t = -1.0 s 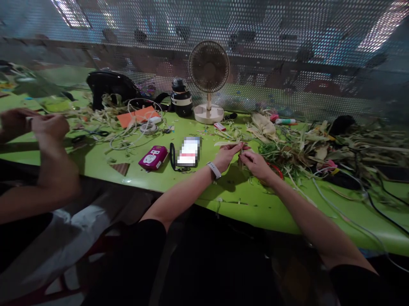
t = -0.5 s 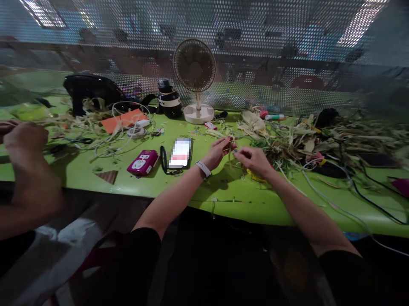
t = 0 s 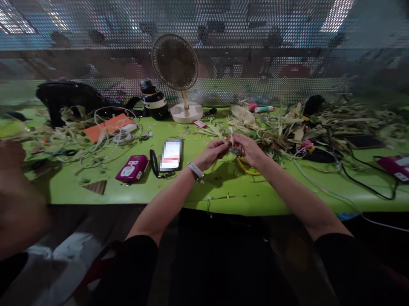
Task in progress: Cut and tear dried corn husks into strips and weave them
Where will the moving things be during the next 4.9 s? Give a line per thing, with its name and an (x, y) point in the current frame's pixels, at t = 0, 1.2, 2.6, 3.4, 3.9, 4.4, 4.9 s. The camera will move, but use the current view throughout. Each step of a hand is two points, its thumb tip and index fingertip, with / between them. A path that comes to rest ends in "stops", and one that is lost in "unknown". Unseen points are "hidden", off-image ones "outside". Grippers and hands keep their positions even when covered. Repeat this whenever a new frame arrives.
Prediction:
pale corn husk strips: (231, 143) (233, 145) (224, 144) (222, 143) (222, 144) (225, 138) (230, 144)
left hand: (233, 143)/(229, 148) (233, 146)/(234, 151) (225, 135)/(223, 144) (221, 135)/(226, 138) (225, 137)/(223, 139) (227, 140)/(225, 142) (236, 150)/(232, 151)
right hand: (230, 136)/(230, 140) (235, 131)/(237, 136) (222, 149)/(227, 152) (227, 146)/(230, 149) (217, 154)/(221, 160) (234, 137)/(235, 144) (229, 139)/(231, 142)

